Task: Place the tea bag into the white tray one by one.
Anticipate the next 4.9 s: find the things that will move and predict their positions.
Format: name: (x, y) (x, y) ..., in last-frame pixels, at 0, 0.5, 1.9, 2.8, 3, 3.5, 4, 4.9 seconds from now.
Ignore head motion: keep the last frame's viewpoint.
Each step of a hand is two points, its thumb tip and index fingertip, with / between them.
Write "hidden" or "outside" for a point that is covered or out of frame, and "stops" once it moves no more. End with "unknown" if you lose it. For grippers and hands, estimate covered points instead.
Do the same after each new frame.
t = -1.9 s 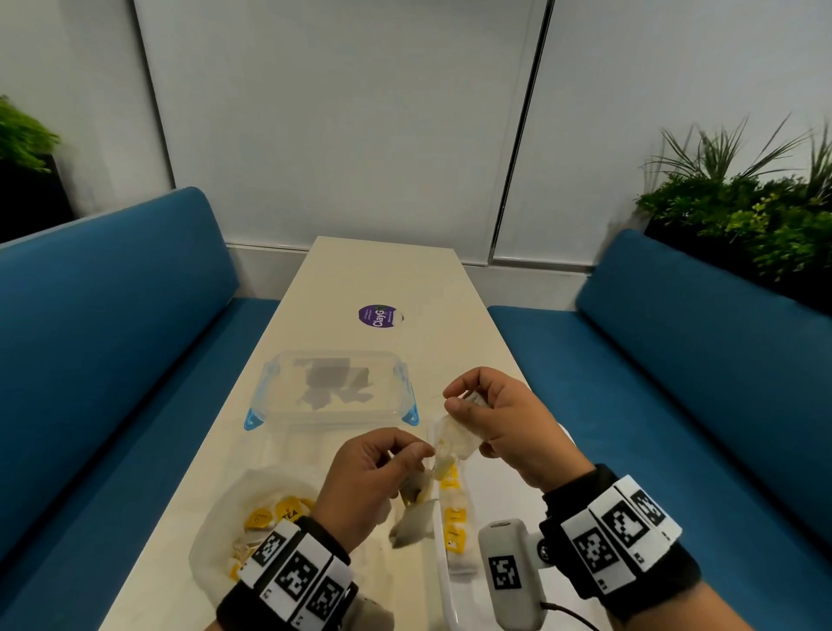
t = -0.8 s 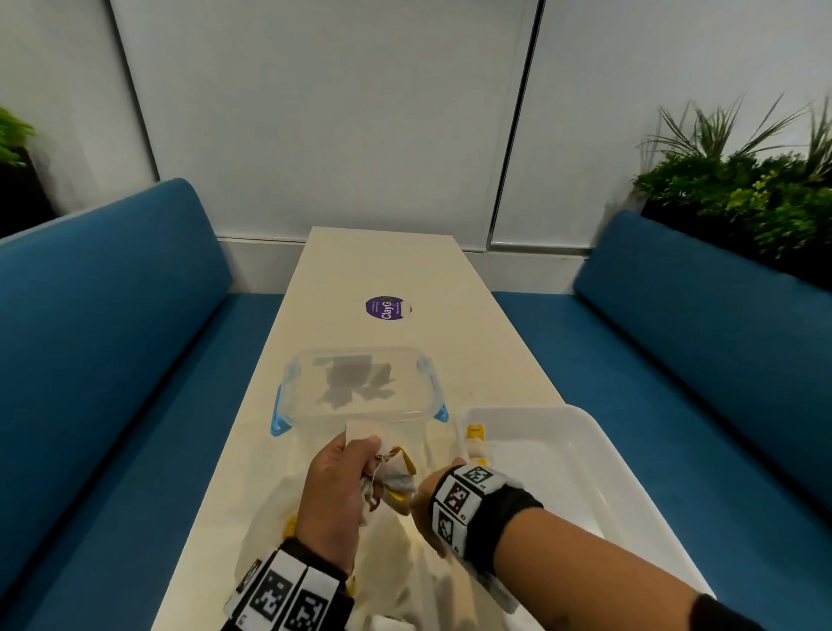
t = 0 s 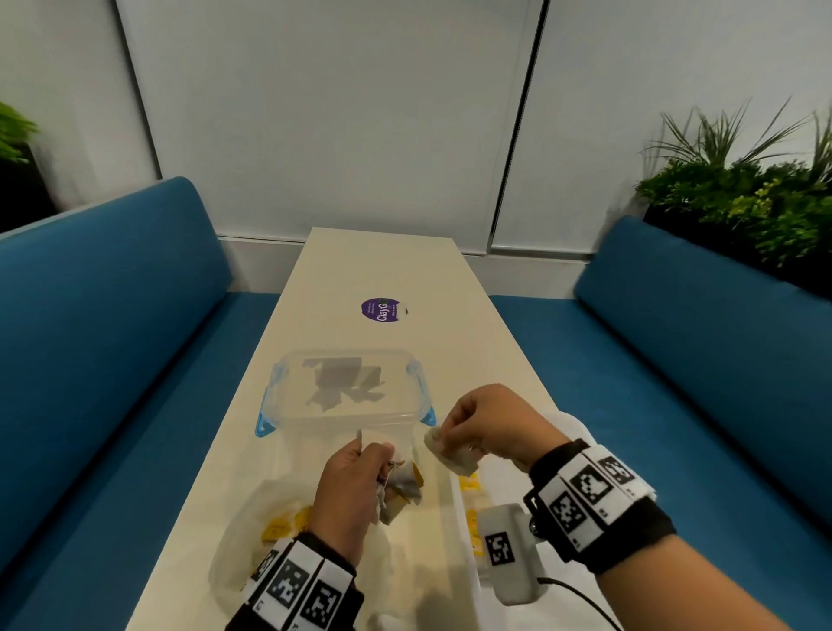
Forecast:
tangled bunch of tea bags: (398, 484) (469, 497) (429, 506) (445, 492) (446, 483) (428, 476) (428, 479) (402, 486)
tea bag: (451, 453) (490, 436) (492, 576) (504, 574) stops
left hand: (387, 447)/(385, 468) (477, 464)/(485, 471) (444, 481)/(437, 480) (422, 443)/(440, 465) (410, 450)/(431, 459) (389, 447)/(427, 458) (419, 447)/(436, 447) (406, 472)/(397, 460)
right hand: (436, 447)/(445, 443) (482, 466)/(466, 436) (503, 556)/(518, 573) (454, 471)/(455, 464) (463, 450)/(461, 445) (444, 426)/(438, 426) (445, 465)/(449, 407) (486, 398)/(481, 411)

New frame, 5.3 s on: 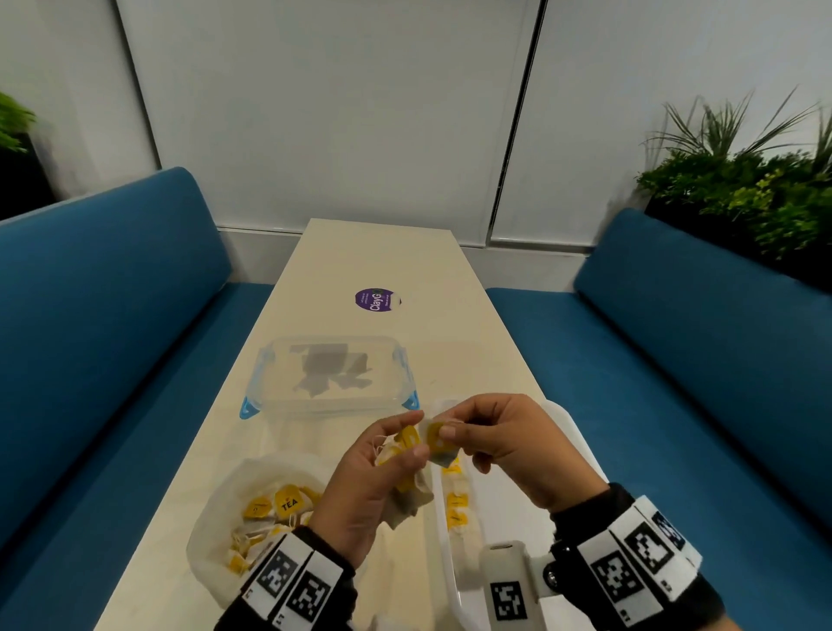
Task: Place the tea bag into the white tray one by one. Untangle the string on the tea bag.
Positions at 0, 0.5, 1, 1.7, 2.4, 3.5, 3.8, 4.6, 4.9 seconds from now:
tangled bunch of tea bags: (404, 477) (405, 489) (397, 504) (421, 498) (424, 476) (412, 495) (393, 475) (369, 468) (382, 474)
tea bag with yellow tag: (442, 442) (483, 479) (479, 578) (470, 574) stops
left hand: (439, 449)/(428, 419) (420, 466)/(425, 450) (407, 478)/(413, 464) (420, 451)/(427, 465) (432, 477)/(429, 458) (400, 445)/(422, 455) (393, 451)/(394, 450) (370, 437)/(374, 452) (379, 448)/(373, 437)
right hand: (438, 430)/(437, 429) (488, 459)/(494, 470) (492, 561)/(488, 569) (444, 470)/(463, 466) (481, 452)/(483, 457) (404, 459)/(417, 465) (408, 434)/(404, 450) (401, 474)/(399, 471) (413, 447)/(415, 462)

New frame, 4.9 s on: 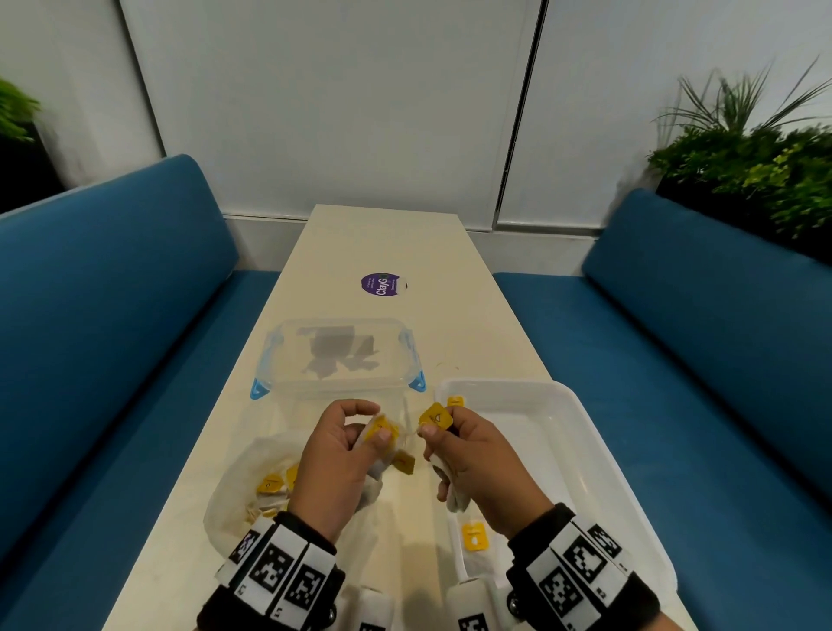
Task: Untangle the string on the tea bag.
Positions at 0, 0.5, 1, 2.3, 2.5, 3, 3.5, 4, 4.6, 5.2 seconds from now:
tangled bunch of tea bags: (389, 449) (375, 460) (389, 487) (417, 484) (424, 472) (418, 475) (424, 490) (433, 489) (431, 498) (415, 495)
left hand: (385, 424)/(379, 413) (374, 441)/(378, 430) (371, 442)/(377, 437) (394, 437)/(400, 449) (389, 435)/(393, 446) (365, 418)/(376, 425) (379, 420)/(389, 430) (401, 452)/(402, 464) (411, 446)/(408, 441) (400, 432)/(402, 426)
right hand: (419, 423)/(421, 438) (421, 470)/(403, 465) (391, 455)/(391, 457) (433, 433)/(427, 450) (445, 425)/(436, 442) (434, 444)/(430, 459) (409, 436)/(415, 451) (433, 425)/(439, 457) (429, 446)/(441, 471) (411, 471)/(417, 466)

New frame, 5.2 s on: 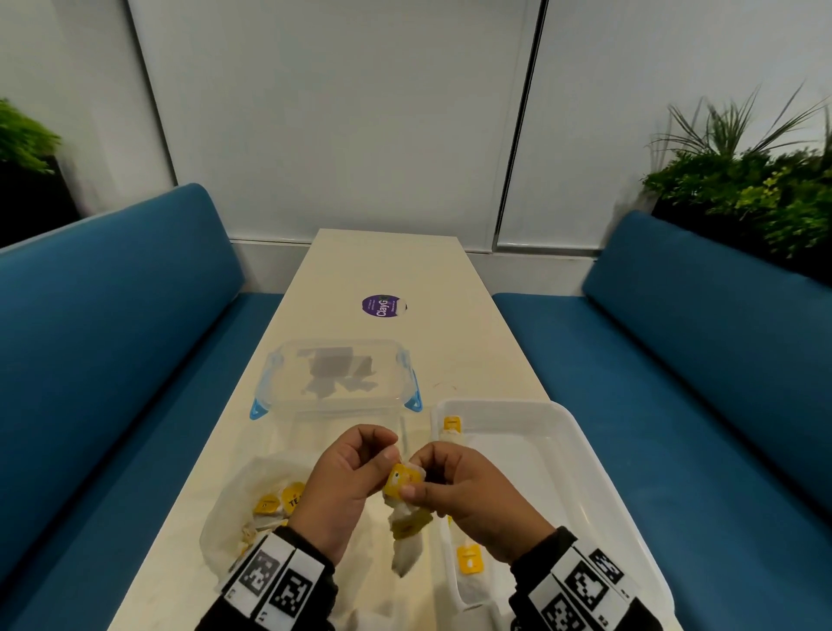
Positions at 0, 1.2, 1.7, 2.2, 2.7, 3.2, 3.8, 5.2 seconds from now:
tangled bunch of tea bags: (407, 514) (402, 501) (387, 483) (417, 500) (421, 517) (421, 524) (415, 513) (421, 529)
left hand: (393, 451)/(394, 445) (379, 451)/(390, 465) (360, 435)/(373, 443) (374, 440)/(372, 443) (404, 464)/(394, 455) (395, 477)/(400, 480) (377, 476)/(385, 452) (415, 485)/(390, 492)
right hand: (403, 490)/(408, 485) (428, 463)/(416, 481) (409, 457)/(409, 468) (416, 450)/(416, 465) (416, 456)/(414, 472) (416, 461)/(412, 478) (411, 464)/(410, 475) (438, 446)/(426, 474)

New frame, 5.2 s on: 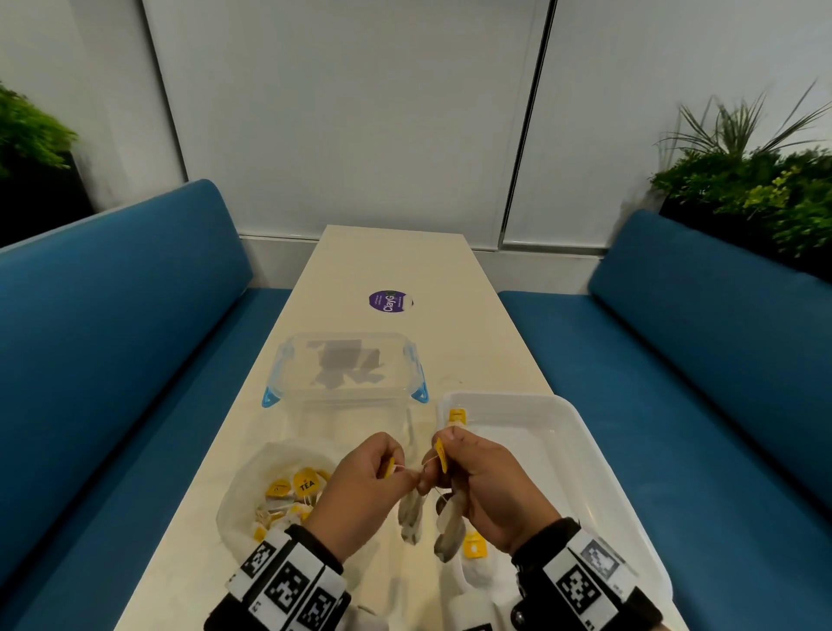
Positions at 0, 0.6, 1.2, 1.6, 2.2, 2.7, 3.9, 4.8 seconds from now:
tangled bunch of tea bags: (428, 510) (413, 507) (405, 514) (404, 517) (384, 533) (409, 523) (412, 503) (417, 512)
left hand: (422, 468)/(398, 475) (417, 471)/(414, 473) (388, 462)/(392, 472) (402, 459)/(398, 471) (388, 467)/(395, 469) (399, 490)/(407, 464) (379, 457)/(376, 457) (411, 479)/(412, 481)
right hand: (445, 433)/(433, 458) (439, 434)/(432, 460) (413, 462)/(417, 486) (405, 467)/(403, 487) (386, 505)/(391, 507) (409, 488)/(409, 486) (410, 477)/(412, 485) (415, 471)/(415, 481)

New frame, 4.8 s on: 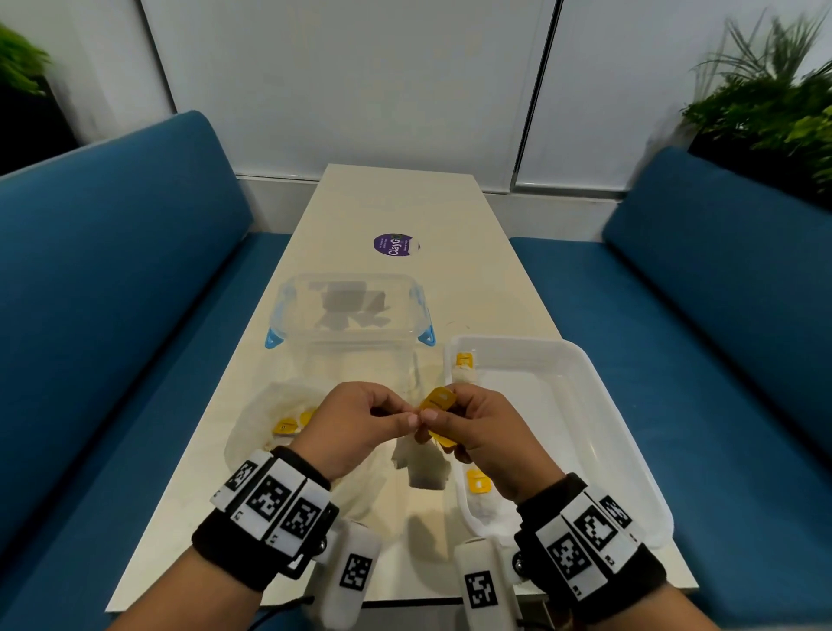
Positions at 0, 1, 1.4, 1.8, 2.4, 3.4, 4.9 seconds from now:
tangled bunch of tea bags: (424, 450) (403, 458) (405, 456) (399, 446) (393, 430) (378, 421) (369, 420)
left hand: (418, 418)/(419, 421) (406, 409)/(411, 421) (406, 412)/(411, 422) (395, 393)/(399, 405) (386, 372)/(388, 383) (380, 368)/(385, 378) (381, 365)/(381, 378)
right hand: (422, 411)/(422, 421) (414, 424)/(421, 419) (407, 419)/(421, 420) (423, 403)/(429, 409) (420, 395)/(412, 401) (409, 357)/(403, 373) (415, 371)/(419, 357)

